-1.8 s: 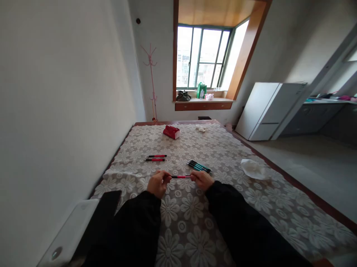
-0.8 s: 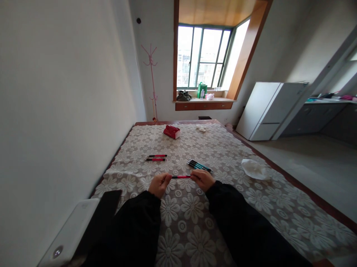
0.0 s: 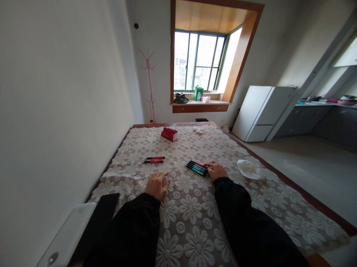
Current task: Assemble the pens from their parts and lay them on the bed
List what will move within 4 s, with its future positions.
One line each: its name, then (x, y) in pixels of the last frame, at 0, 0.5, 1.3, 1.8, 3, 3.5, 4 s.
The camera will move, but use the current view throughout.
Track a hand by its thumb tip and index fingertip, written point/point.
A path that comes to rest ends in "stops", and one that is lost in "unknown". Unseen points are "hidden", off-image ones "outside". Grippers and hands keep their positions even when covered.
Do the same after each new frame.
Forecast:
red and black pen: (154, 162) (154, 162) (157, 168) (163, 164) (180, 182) stops
left hand: (169, 181)/(169, 174) (164, 172)/(163, 167) (157, 169)/(159, 167) (164, 164)/(162, 162) (174, 182)/(174, 183) stops
right hand: (208, 166)/(204, 165) (209, 165)/(206, 163) (204, 166)/(201, 165) (202, 162)/(198, 159) (211, 165)/(202, 165) (212, 170)/(203, 167) (212, 170)/(202, 168)

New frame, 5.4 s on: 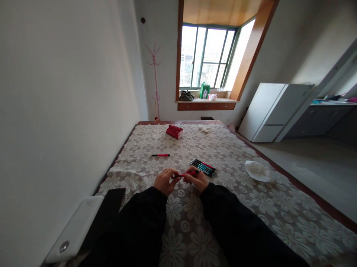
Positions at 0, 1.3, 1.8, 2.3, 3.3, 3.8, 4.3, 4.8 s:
red and black pen: (186, 175) (191, 180) (191, 184) (190, 179) stops
left hand: (180, 179)/(179, 177) (184, 184)/(184, 181) (181, 183)/(183, 185) (182, 182)/(181, 180) (179, 178)/(181, 180) (182, 182)/(181, 177) (184, 185)/(180, 168) (180, 180)/(183, 179)
right hand: (185, 175)/(187, 175) (189, 173)/(195, 187) unknown

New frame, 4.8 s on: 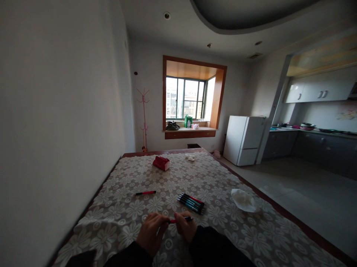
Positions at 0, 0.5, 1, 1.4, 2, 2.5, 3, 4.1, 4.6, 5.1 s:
red and black pen: (176, 220) (176, 221) (176, 219) (177, 213) (178, 210) (180, 216) (182, 217) (184, 218) (182, 223) hidden
black pen grip section: hidden hidden hidden (162, 220) (158, 214) (160, 216) (157, 216) (163, 222) stops
thin pen refill: hidden hidden hidden hidden hidden (169, 215) (169, 216) (175, 219) stops
left hand: (167, 224)/(170, 223) (167, 225)/(168, 225) (167, 223)/(170, 224) (162, 220)/(167, 220) (157, 218)/(161, 215) (159, 219)/(164, 214) (156, 220)/(161, 213) (162, 226)/(165, 222) (158, 225)/(164, 220) (158, 223)/(162, 217)
right hand: (175, 211)/(180, 230) (174, 211)/(180, 229) (171, 216)/(176, 220) (174, 214)/(177, 208) (175, 212)/(176, 209) (175, 218)/(171, 211) (176, 214)/(175, 215) (180, 217)/(178, 219) (177, 223)/(174, 220) (177, 243)/(173, 239)

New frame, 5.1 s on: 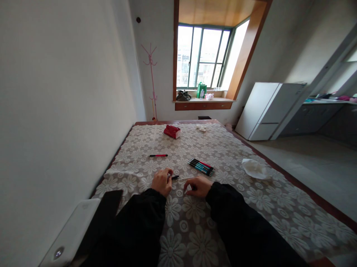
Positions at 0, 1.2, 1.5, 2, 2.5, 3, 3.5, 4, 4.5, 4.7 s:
red and black pen: hidden (192, 179) (193, 172) (185, 181) (185, 180) (184, 180) (183, 176) (176, 173) (176, 172) (170, 173)
left hand: (170, 178)/(173, 174) (172, 180)/(175, 176) (171, 179)/(175, 176) (170, 178)/(174, 174) (170, 178)/(175, 175) (172, 177)/(175, 174) (179, 180)/(180, 177) (171, 172)/(172, 168) (170, 172)/(170, 167) (167, 171)/(166, 166)
right hand: (186, 193)/(183, 190) (190, 179)/(188, 176) (192, 170)/(189, 169) (186, 178)/(184, 172) (185, 179)/(185, 173) (185, 177)/(187, 176) (187, 172)/(192, 172) (185, 176)/(183, 175) (186, 176)/(184, 175) (190, 176)/(184, 174)

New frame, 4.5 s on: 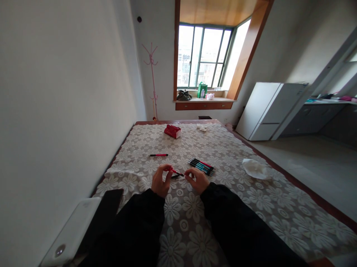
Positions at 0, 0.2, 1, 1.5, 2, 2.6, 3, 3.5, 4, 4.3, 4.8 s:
red and black pen: (176, 172) (170, 172) (169, 171) (170, 170) (176, 175) (179, 181) stops
thin pen refill: hidden (185, 174) (192, 169) (191, 166) (192, 166) (192, 169) (191, 169) (188, 173) (185, 175) hidden hidden
left hand: (170, 171)/(171, 167) (168, 171)/(167, 166) (172, 172)/(172, 168) (173, 173)/(175, 168) (176, 175)/(174, 173) (172, 177)/(175, 174) (173, 177)/(175, 176) (174, 178)/(176, 176) (176, 179)/(181, 175) (176, 178)/(183, 174) (172, 175)/(175, 171)
right hand: (186, 176)/(185, 175) (191, 175)/(185, 174) (197, 169)/(195, 169) (195, 167)/(194, 167) (196, 169)/(193, 168) (196, 171)/(193, 170) (197, 172)/(194, 171) (190, 174)/(187, 173) (185, 175)/(183, 175) (185, 175)/(183, 174) (185, 182)/(182, 178)

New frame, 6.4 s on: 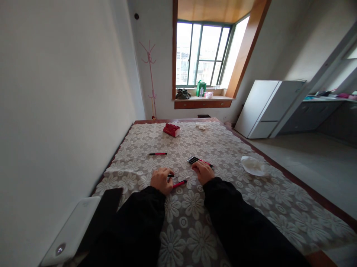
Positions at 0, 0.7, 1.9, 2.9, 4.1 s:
black pen grip section: (170, 176) (171, 178) (172, 178) (172, 177) (167, 169)
left hand: (171, 179)/(174, 175) (173, 179)/(175, 177) (174, 179)/(177, 177) (174, 179)/(177, 176) (169, 170)/(171, 167)

